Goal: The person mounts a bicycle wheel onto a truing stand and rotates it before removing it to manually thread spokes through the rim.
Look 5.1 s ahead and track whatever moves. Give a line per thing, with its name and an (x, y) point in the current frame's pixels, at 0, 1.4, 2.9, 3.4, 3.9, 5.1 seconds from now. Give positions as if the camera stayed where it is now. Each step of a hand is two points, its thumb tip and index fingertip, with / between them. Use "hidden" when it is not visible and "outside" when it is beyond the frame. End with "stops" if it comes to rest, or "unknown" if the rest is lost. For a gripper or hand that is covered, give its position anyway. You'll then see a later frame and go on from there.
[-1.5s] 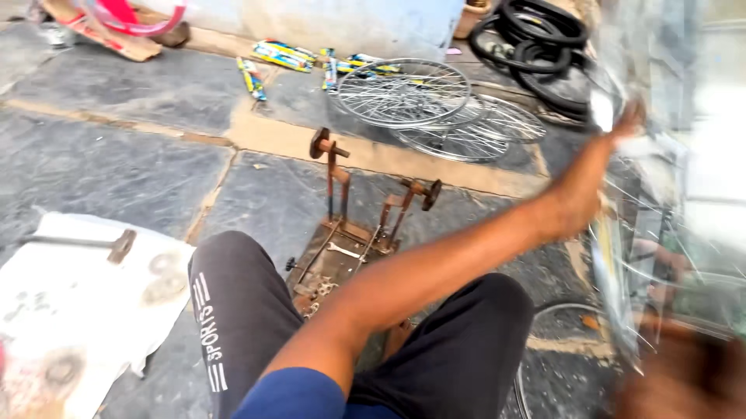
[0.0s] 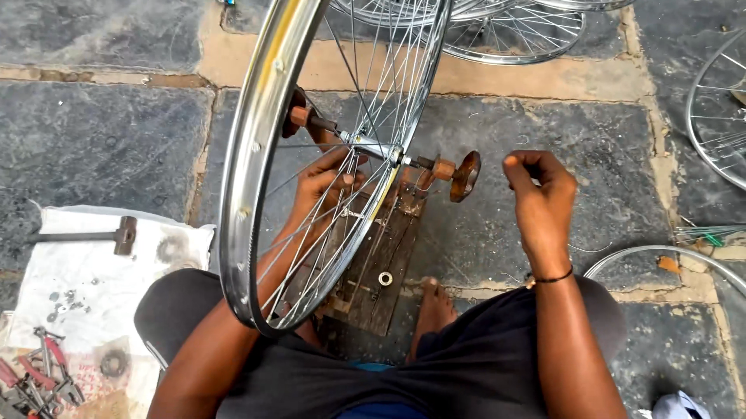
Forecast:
left hand: (348, 180)/(355, 151) (341, 193)/(341, 162) (274, 117)/(279, 122) (312, 80)/(308, 85) (320, 80)/(308, 100) (305, 84)/(304, 94)
right hand: (512, 162)/(512, 161) (485, 209)/(469, 174) (442, 179)/(459, 139) (440, 180)/(456, 145) (439, 176)/(455, 145) (450, 140)/(447, 144)

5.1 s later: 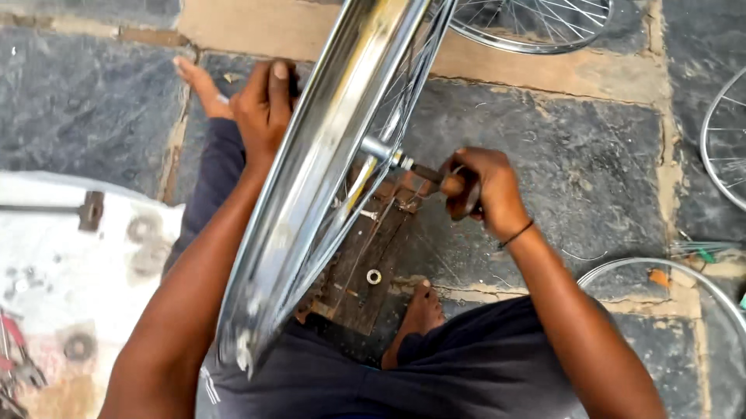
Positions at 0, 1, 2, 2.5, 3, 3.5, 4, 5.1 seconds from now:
chrome spoked bicycle wheel: (350, 142) (351, 136) (355, 129) (337, 153) (325, 93) (294, 222) (298, 265) (342, 110)
left hand: (304, 65)/(301, 75) (304, 74)/(285, 79) (309, 71)/(301, 72) (293, 55)/(292, 58) (200, 129)/(213, 116) (184, 265)/(207, 261) (164, 314)/(185, 319) (279, 309)/(250, 280)
right hand: (467, 148)/(462, 150) (451, 171)/(471, 153) (466, 163)/(484, 144) (430, 191)/(451, 169) (507, 165)/(476, 171) (374, 245)/(389, 223) (383, 239)/(389, 243) (394, 224)/(393, 225)

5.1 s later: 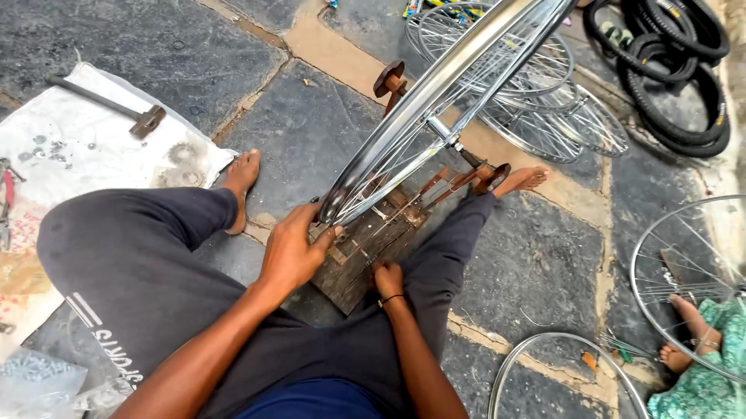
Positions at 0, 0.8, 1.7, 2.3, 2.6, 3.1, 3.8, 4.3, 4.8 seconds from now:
chrome spoked bicycle wheel: (443, 116) (438, 108) (439, 106) (440, 100) (445, 110) (436, 110) (421, 107) (431, 120) (446, 103)
small round metal spoke key: hidden hidden hidden hidden hidden hidden hidden (426, 138) (443, 121)
left hand: (336, 229)/(323, 204) (340, 221)/(325, 199) (339, 219)/(325, 197) (357, 193)/(341, 156) (341, 222)/(320, 204) (344, 224)/(323, 208) (339, 207)/(323, 184) (357, 135)/(340, 157) (365, 130)/(348, 152)
right hand: (374, 262)/(371, 265) (376, 256)/(374, 261) (374, 260)/(373, 262) (370, 260)/(371, 270) (368, 261)/(370, 268) (369, 259)/(370, 265) (418, 231)/(410, 244) (379, 163)/(412, 142) (405, 159)/(407, 143)

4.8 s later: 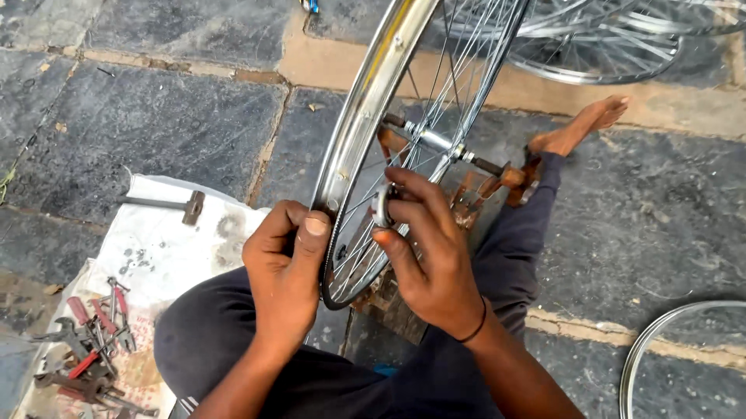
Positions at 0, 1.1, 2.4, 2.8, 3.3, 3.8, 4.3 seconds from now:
chrome spoked bicycle wheel: (414, 134) (417, 143) (393, 160) (396, 159) (380, 148) (381, 141) (395, 146)
small round metal spoke key: (382, 206) (363, 213) (362, 228) hidden hidden hidden (385, 222)
left hand: (319, 215)/(317, 239) (327, 227)/(327, 216) (324, 235)/(327, 216) (327, 236)/(328, 218) (324, 257)/(324, 210) (336, 244)/(339, 255) (320, 238)/(320, 245)
right hand: (382, 231)/(383, 203) (357, 238)/(359, 221) (357, 234)/(366, 193) (355, 259)/(352, 221) (364, 257)/(368, 230) (375, 222)/(387, 197) (370, 241)/(382, 216)

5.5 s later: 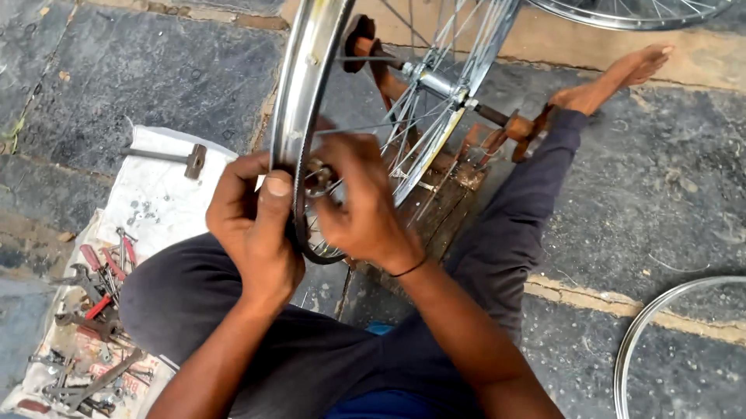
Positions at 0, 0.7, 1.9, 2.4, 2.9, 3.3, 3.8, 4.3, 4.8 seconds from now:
chrome spoked bicycle wheel: (402, 84) (400, 83) (377, 51) (380, 68) (369, 51) (368, 73) (362, 55) (361, 56) (384, 58)
small round metal spoke key: (319, 177) (368, 192) hidden hidden hidden hidden hidden hidden hidden
left hand: (282, 180)/(287, 176) (318, 188)/(312, 162) (313, 178)/(320, 169) (318, 184)/(327, 164) (309, 179)/(314, 155) (320, 181)/(324, 164) (309, 191)/(305, 157) (318, 180)/(321, 161) (311, 185)/(310, 162)
right hand: (316, 188)/(331, 165) (338, 192)/(353, 149) (377, 182)/(373, 147) (361, 188)/(383, 148) (359, 199)/(356, 142) (360, 176)/(386, 134) (339, 212)/(352, 150) (352, 195)/(372, 157) (334, 214)/(337, 159)

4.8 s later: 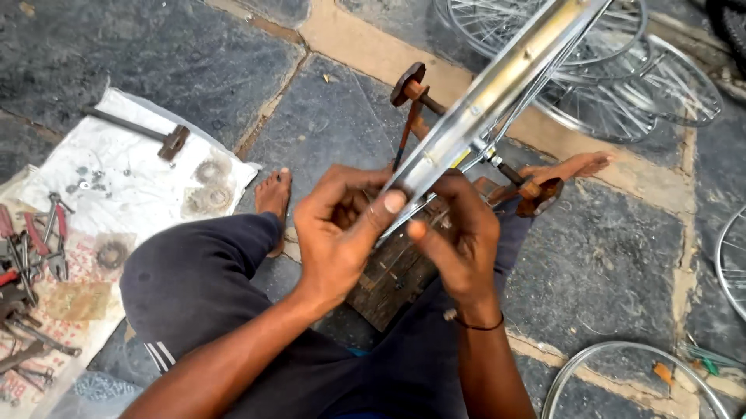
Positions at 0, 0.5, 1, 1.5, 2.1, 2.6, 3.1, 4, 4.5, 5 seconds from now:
chrome spoked bicycle wheel: (490, 111) (482, 118) (499, 118) (523, 128) (512, 117) (512, 106) (504, 106) (507, 108) (498, 102) (486, 112)
small round metal spoke key: hidden (430, 189) (438, 197) (446, 204) hidden hidden hidden (462, 189) hidden hidden
left hand: (393, 195)/(385, 175) (392, 188)/(380, 181) (394, 207)/(382, 187) (414, 191)/(404, 182) (401, 190)/(396, 170) (399, 200)/(397, 160) (413, 192)/(401, 163) (404, 205)/(402, 161) (411, 184)/(396, 196) (404, 188)/(402, 180)
right hand: (403, 224)/(414, 178) (429, 181)/(442, 154) (408, 205)/(416, 156) (428, 212)/(433, 184) (410, 215)/(420, 177) (411, 180)/(427, 151) (413, 188)/(426, 139) (443, 201)/(453, 177) (446, 200)/(438, 169) (440, 195)/(450, 175)

